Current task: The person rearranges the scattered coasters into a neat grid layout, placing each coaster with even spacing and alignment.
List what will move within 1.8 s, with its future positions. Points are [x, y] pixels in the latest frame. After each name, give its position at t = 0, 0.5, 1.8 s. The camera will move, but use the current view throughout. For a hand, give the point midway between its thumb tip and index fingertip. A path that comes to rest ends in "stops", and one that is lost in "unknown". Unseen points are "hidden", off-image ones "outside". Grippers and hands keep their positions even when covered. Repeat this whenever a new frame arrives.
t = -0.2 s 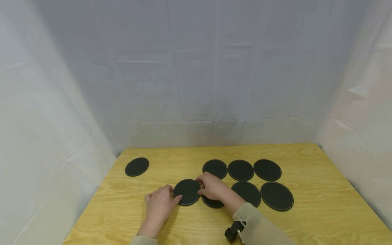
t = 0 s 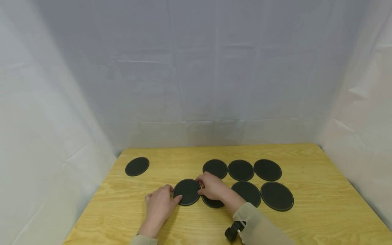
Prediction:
left hand: [174, 192] [173, 192] [142, 174]
right hand: [192, 185] [192, 185] [171, 171]

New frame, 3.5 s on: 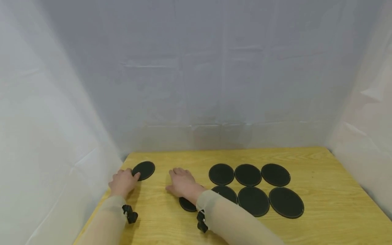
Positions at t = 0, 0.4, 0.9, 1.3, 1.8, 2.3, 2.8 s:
round black coaster: [143, 171] [143, 171] [146, 171] [153, 174] [159, 176] [163, 174] [169, 168]
left hand: [132, 170] [132, 170] [136, 173] [143, 177] [149, 178] [152, 177] [158, 170]
right hand: [164, 176] [163, 177] [165, 175] [168, 176] [169, 178] [169, 174] [175, 166]

